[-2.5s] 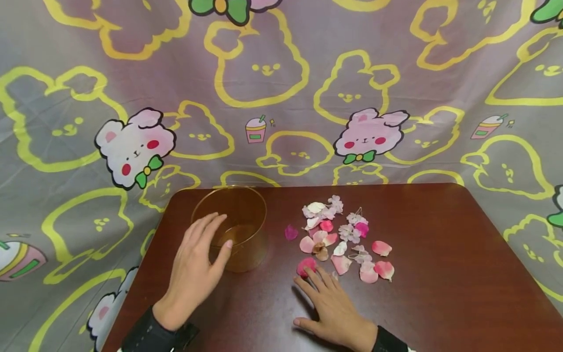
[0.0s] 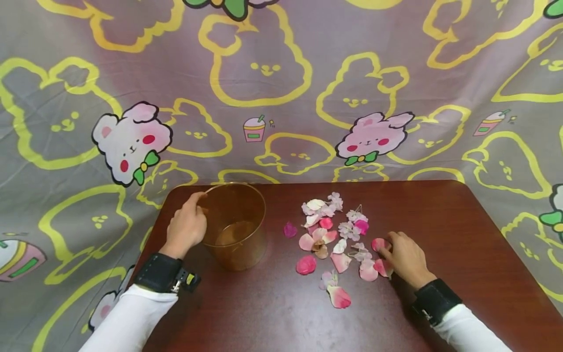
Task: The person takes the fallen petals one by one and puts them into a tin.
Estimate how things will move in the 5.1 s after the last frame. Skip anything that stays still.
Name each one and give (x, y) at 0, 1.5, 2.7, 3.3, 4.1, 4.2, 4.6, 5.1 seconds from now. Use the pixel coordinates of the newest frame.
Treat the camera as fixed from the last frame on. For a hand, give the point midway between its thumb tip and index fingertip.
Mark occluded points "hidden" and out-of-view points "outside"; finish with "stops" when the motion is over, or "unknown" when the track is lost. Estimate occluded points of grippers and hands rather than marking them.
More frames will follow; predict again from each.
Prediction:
pink and cream rose petal: (379, 244) (353, 225) (292, 223) (268, 219) (247, 218) (244, 219) (253, 243) (253, 243)
right hand: (365, 242) (338, 229) (281, 226) (257, 219) (237, 219) (235, 218) (234, 220) (241, 214)

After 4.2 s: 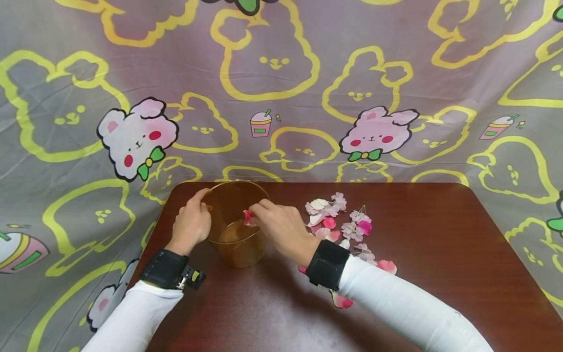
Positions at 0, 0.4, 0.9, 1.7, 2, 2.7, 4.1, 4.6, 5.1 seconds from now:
pink and cream rose petal: (249, 217) (256, 242) stops
right hand: (240, 216) (239, 218) (246, 213) (282, 213) (293, 217) (323, 228) (355, 255) (359, 266) (360, 262)

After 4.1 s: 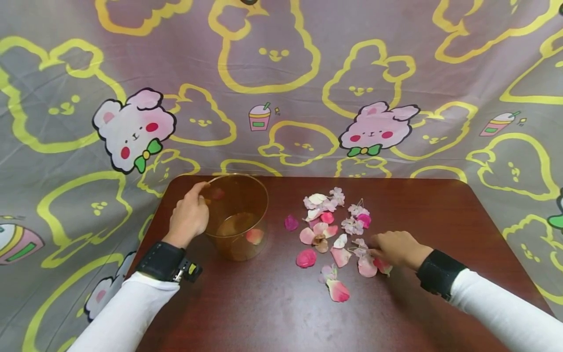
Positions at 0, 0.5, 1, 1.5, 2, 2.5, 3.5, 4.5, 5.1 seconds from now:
pink and cream rose petal: (383, 265) (380, 265) (379, 261) (380, 257) (378, 245) (371, 235) (345, 228) (319, 218) (293, 217)
right hand: (352, 251) (356, 261) (357, 257) (360, 256) (358, 245) (353, 238) (328, 233) (304, 225) (281, 222)

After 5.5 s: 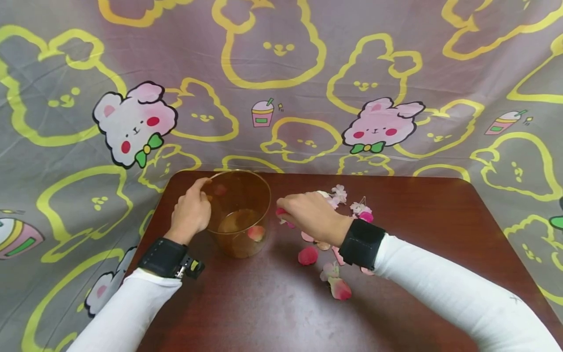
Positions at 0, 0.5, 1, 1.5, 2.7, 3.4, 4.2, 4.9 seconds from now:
pink and cream rose petal: (281, 212) (266, 205) (252, 203) (245, 245) stops
right hand: (269, 217) (255, 207) (243, 205) (239, 200) (285, 187) (304, 186) (306, 195) (309, 200)

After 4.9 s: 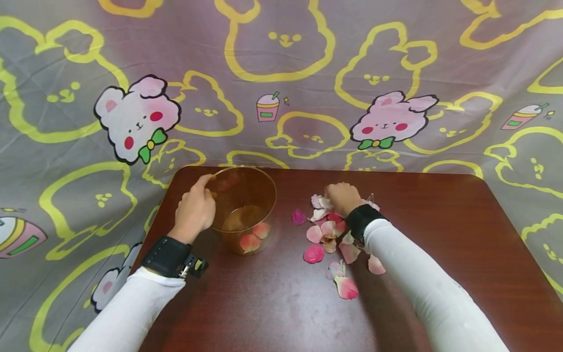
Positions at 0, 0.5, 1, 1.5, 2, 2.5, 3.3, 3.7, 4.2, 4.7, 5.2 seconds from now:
white petal: (325, 201) (325, 195) (323, 184) (314, 175) (304, 175) (290, 178) (278, 178) (262, 183) (252, 202) (259, 217) (259, 217)
right hand: (315, 197) (318, 191) (317, 181) (309, 174) (298, 175) (286, 176) (273, 176) (258, 179) (252, 197) (248, 205) (256, 207)

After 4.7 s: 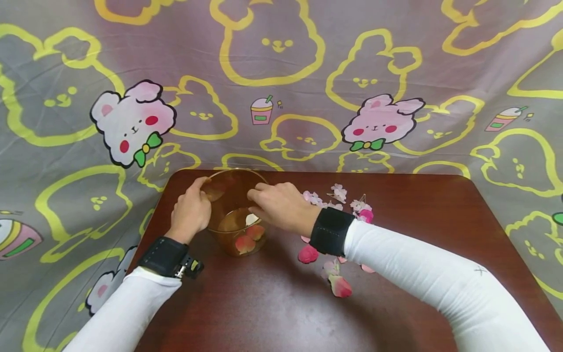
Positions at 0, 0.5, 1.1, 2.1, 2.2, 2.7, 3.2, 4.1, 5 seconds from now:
right hand: (243, 205) (251, 207) (260, 209) (290, 234) (293, 236) (304, 252) (310, 262) (322, 281) (324, 279)

